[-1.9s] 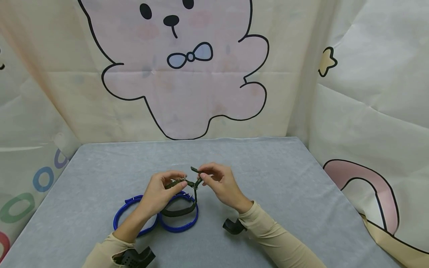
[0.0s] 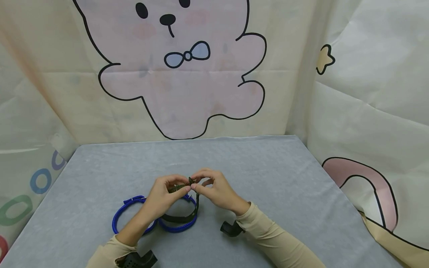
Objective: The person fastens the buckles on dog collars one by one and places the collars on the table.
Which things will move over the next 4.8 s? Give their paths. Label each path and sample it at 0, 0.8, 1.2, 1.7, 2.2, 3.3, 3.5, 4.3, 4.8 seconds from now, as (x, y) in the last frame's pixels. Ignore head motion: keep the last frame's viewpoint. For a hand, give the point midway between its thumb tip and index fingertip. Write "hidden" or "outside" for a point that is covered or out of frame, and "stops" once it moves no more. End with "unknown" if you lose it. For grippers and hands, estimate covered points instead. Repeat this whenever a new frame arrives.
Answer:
right hand: (192, 184) (191, 182) (198, 173) (201, 170) (204, 166) (194, 178) (194, 178) (197, 175) (198, 177)

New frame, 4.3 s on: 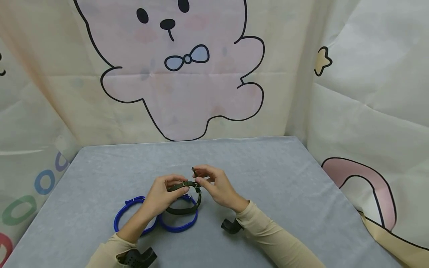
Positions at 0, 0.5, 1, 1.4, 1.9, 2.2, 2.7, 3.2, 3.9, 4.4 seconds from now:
dark green dog collar: (183, 198) (184, 197) (182, 196) (180, 197) (180, 198) (180, 196) (181, 191) (187, 182) (193, 183) (199, 185)
left hand: (190, 187) (190, 186) (190, 185) (190, 184) (191, 185) (190, 184) (182, 172) (178, 170) (182, 174) (188, 182)
right hand: (196, 175) (198, 177) (195, 178) (195, 182) (194, 184) (195, 182) (191, 179) (202, 167) (207, 171) (212, 173)

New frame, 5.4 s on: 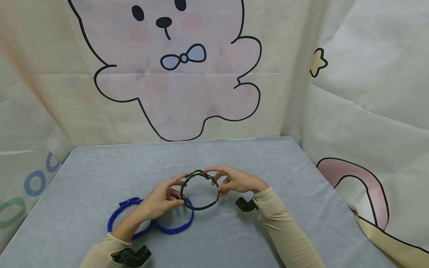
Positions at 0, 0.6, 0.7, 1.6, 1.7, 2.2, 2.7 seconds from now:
dark green dog collar: (200, 190) (204, 195) (204, 196) (210, 200) (210, 200) (211, 201) (211, 204)
left hand: (189, 189) (193, 192) (193, 193) (199, 198) (200, 198) stops
right hand: (213, 182) (216, 185) (217, 186) (222, 190) stops

